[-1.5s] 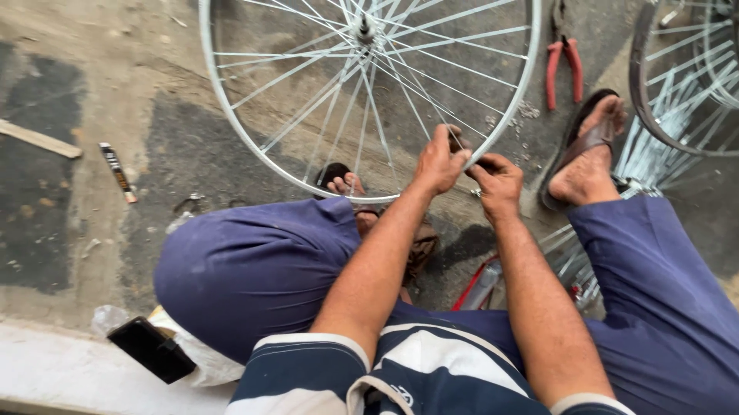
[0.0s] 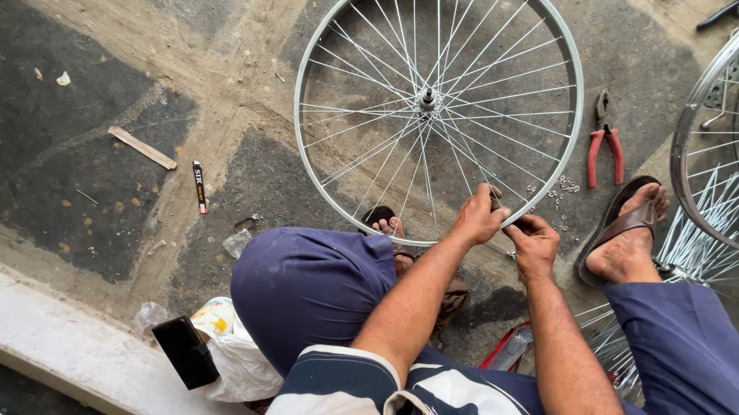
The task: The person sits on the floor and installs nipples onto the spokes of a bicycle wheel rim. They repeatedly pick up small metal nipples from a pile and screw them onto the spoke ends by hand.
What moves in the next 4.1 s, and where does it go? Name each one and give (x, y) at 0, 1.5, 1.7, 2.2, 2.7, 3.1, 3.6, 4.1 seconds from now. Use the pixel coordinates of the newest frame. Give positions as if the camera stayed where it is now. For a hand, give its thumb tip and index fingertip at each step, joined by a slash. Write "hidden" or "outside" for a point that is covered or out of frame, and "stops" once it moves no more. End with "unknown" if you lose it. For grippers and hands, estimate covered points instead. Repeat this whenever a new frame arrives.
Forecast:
silver spoked bicycle wheel: (428, 104) (424, 112) (420, 118) (428, 122) (425, 123) (428, 119) (423, 118) (422, 115)
left hand: (509, 211)/(496, 194) (454, 160)/(445, 154) (449, 131)/(446, 130) (431, 208)/(425, 175) (471, 234)/(458, 222) (482, 230)/(470, 218) stops
right hand: (508, 225)/(515, 214) (510, 218)/(521, 212) (508, 221)/(518, 216) (513, 218)/(524, 213) (510, 223)/(518, 216) (545, 246)/(550, 242) (548, 238)/(545, 233) (547, 238)/(544, 231)

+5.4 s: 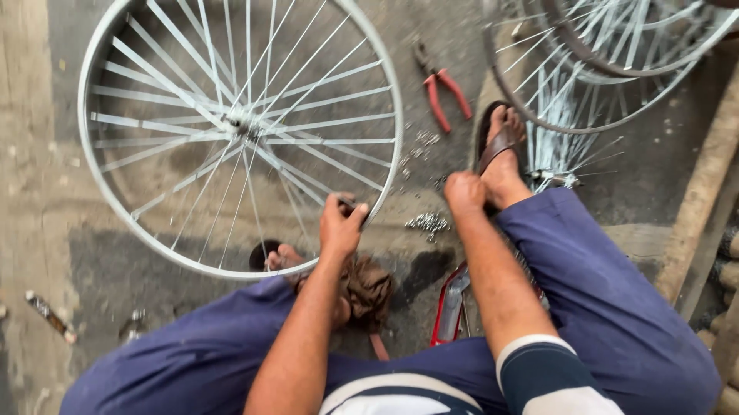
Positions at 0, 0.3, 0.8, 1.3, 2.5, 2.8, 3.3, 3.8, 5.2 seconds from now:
silver spoked bicycle wheel: (242, 124) (244, 120) (247, 114) (239, 110) (241, 112) (241, 111) (242, 111) (239, 108) (247, 112)
small metal spoke nipple: hidden hidden (434, 163) (398, 191) hidden hidden hidden hidden hidden
left hand: (365, 207)/(352, 199) (368, 202)/(356, 195) (371, 192)/(358, 184) (361, 181)/(356, 176) (367, 192)/(354, 181) (369, 194)/(351, 181) (370, 192)/(348, 178) (370, 193)/(347, 175) (375, 190)/(348, 171)
right hand: (457, 175)/(462, 179) (456, 181)/(459, 181) (442, 159)/(445, 155) (406, 193)/(404, 183) (380, 201)/(378, 193) (382, 203)/(380, 195) (380, 203)/(379, 194) (381, 205)/(379, 192) (437, 196)/(431, 190)

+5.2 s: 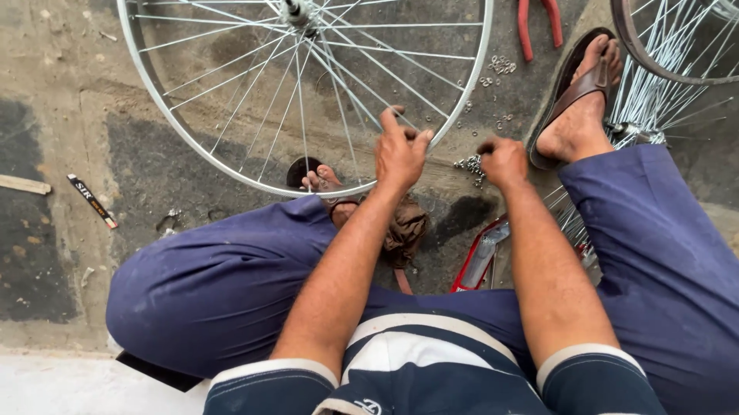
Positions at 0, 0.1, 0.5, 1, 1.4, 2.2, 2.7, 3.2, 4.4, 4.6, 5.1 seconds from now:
silver spoked bicycle wheel: (301, 16) (301, 14) (292, 18) (294, 19) (302, 11) (300, 17) (298, 18) (293, 19) (286, 28) (285, 25) (289, 22)
left hand: (426, 132)/(399, 107) (427, 133)/(401, 106) (423, 134)/(396, 109) (421, 137)/(392, 111) (424, 136)/(396, 108) (428, 133)/(397, 100) (413, 131)/(399, 115) (406, 134)/(396, 131) (411, 132)/(403, 126) (416, 137)/(404, 124) (423, 133)/(403, 113)
right hand: (486, 152)/(479, 145) (469, 160)/(467, 152) (454, 166)/(454, 168) (454, 146)/(455, 143) (463, 129)/(467, 125) (453, 133)/(457, 126) (453, 129)/(457, 121) (452, 134)/(457, 125) (426, 149)/(437, 143) (424, 149)/(430, 141) (477, 165)/(501, 162)

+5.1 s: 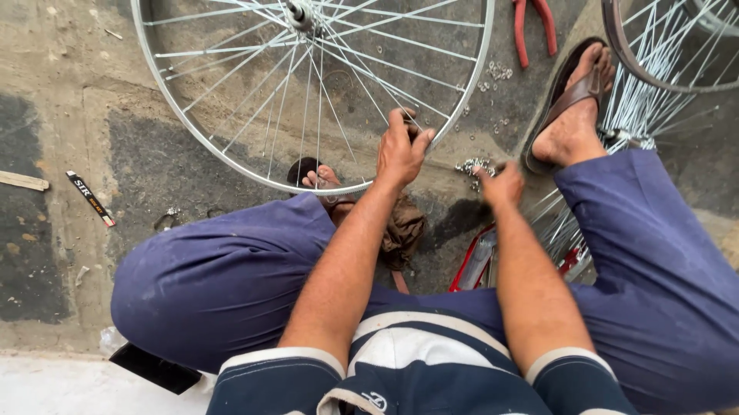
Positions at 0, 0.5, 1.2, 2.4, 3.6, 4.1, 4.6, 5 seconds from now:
silver spoked bicycle wheel: (305, 21) (306, 25) (306, 29) (309, 28) outside outside (321, 38) (328, 24)
left hand: (431, 132)/(411, 113) (430, 134)/(409, 118) (430, 132)/(409, 115) (418, 119)/(401, 119) (463, 102)/(464, 90) (423, 95)/(423, 83) (353, 60)/(345, 63) (343, 100)/(329, 78)
right hand: (478, 168)/(501, 166) (483, 156)/(488, 156) (477, 98)/(472, 102) (460, 106)/(465, 111) (466, 111)/(465, 100) (461, 126)/(467, 111) (450, 137)/(454, 130) (457, 129)/(458, 125)

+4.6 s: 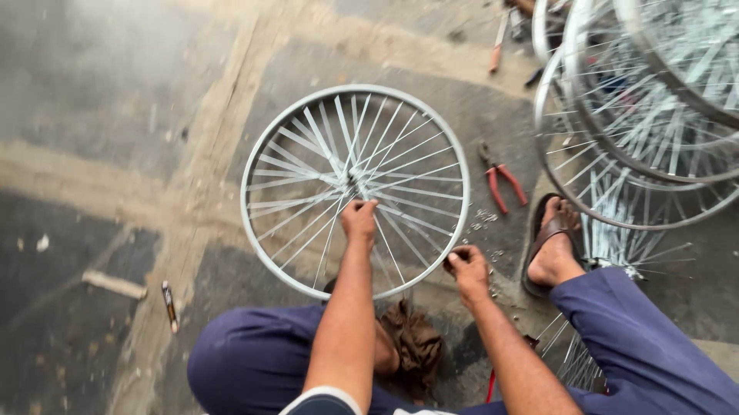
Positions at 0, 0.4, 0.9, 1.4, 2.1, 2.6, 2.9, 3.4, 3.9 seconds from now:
silver spoked bicycle wheel: (353, 188) (357, 179) (359, 184) (342, 174) (344, 172) stops
left hand: (374, 200)/(369, 203) (366, 226)/(357, 211) (416, 259)/(405, 253) (426, 245)/(416, 239) (426, 239)/(420, 235) (430, 238)/(415, 230) (430, 237)/(414, 228) stops
right hand: (451, 253)/(453, 248) (455, 246)/(455, 243) (458, 244)/(461, 238) (442, 259)/(452, 254) (440, 252)/(448, 249) (437, 249)/(437, 241) (437, 249)/(436, 242) (440, 250)/(439, 242) (473, 218)/(472, 214)

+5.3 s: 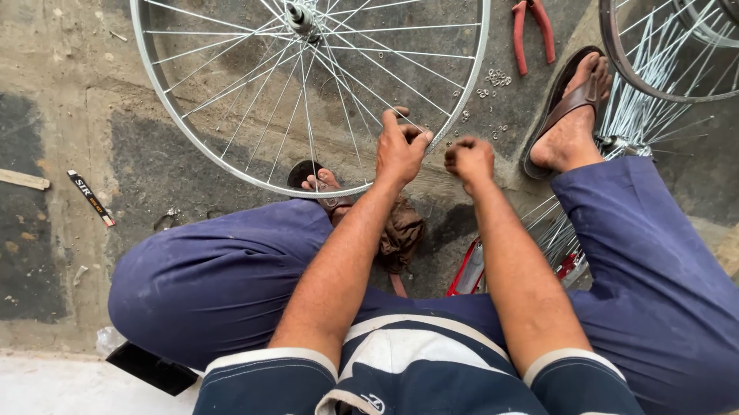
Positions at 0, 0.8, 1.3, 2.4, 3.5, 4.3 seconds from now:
left hand: (427, 132)/(404, 110) (428, 131)/(401, 109) (391, 128)/(370, 105) (419, 124)/(412, 120) (423, 141)/(430, 122) (426, 134)/(435, 121)
right hand: (450, 147)/(450, 147) (446, 138)/(450, 133) (452, 134)/(454, 126) (432, 146)/(443, 140) (434, 148)/(436, 140) (452, 148)/(455, 140)

